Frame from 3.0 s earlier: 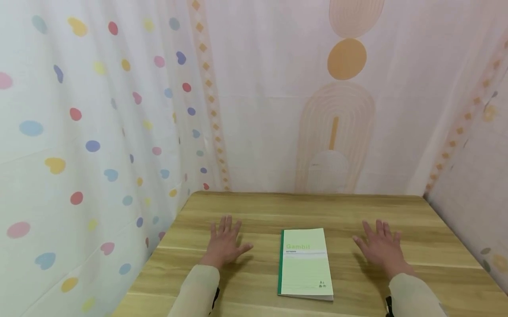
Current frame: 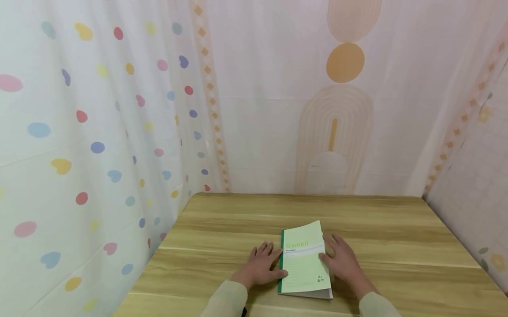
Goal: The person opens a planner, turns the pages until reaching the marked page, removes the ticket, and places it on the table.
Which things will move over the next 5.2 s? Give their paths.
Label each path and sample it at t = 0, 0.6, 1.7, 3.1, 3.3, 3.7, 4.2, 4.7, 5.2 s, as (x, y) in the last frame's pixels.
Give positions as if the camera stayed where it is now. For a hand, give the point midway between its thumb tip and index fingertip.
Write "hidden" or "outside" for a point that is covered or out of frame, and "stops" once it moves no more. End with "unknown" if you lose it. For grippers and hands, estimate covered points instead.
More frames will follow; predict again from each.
light green notebook: (305, 260) (299, 264) (283, 261) stops
left hand: (273, 258) (276, 237) (244, 227) (237, 257) unknown
right hand: (309, 243) (285, 229) (295, 262) (302, 244) (301, 239) (302, 241) (301, 241) stops

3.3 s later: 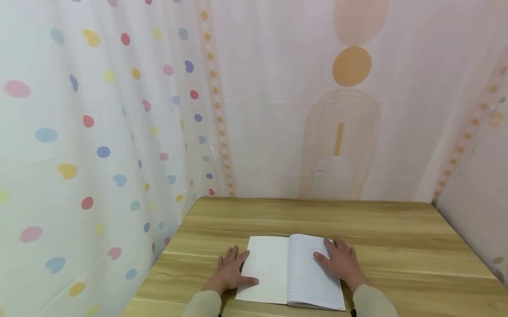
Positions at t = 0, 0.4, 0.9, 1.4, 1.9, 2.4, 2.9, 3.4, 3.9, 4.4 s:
right hand: (307, 245) (308, 247) (307, 247) (307, 246) (306, 243) (308, 227) (282, 231) (262, 273) (274, 263) (303, 251)

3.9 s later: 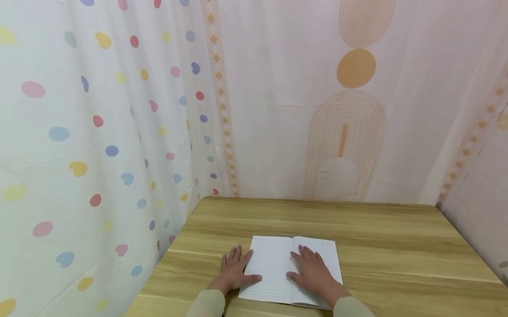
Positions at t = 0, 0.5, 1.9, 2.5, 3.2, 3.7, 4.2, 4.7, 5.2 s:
right hand: (277, 262) (306, 252) (316, 245) (316, 245) (314, 241) (314, 236) (305, 231) (277, 254) (268, 286)

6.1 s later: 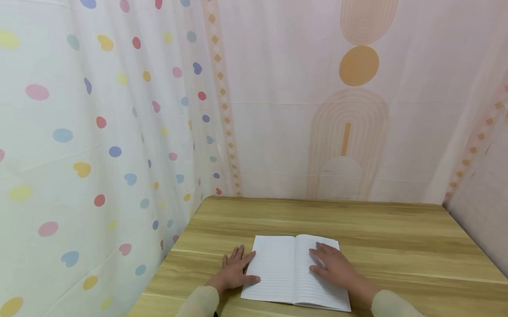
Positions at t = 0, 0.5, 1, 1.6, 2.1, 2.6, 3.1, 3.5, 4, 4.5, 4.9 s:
right hand: (298, 257) (317, 244) (316, 246) (317, 248) (315, 249) (317, 244) (315, 244) (318, 241) (319, 238) (319, 232) (318, 230)

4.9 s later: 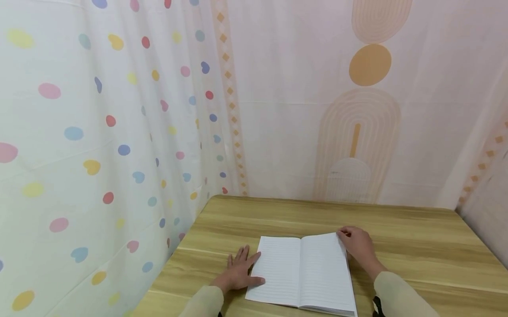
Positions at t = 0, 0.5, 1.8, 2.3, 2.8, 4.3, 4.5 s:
right hand: (325, 232) (321, 237) (291, 275) (317, 257) (324, 254) (318, 241) (317, 237)

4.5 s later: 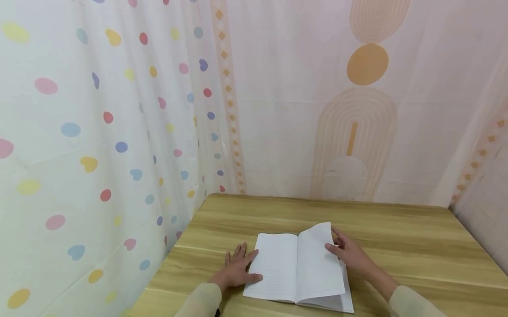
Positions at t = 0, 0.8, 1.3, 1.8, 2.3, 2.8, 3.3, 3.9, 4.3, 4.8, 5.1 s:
left hand: (249, 260) (243, 247) (248, 257) stops
right hand: (315, 235) (277, 271) (280, 275) (301, 259) (320, 252) (320, 254) (316, 255) (317, 242) (315, 230) (286, 250) (276, 281)

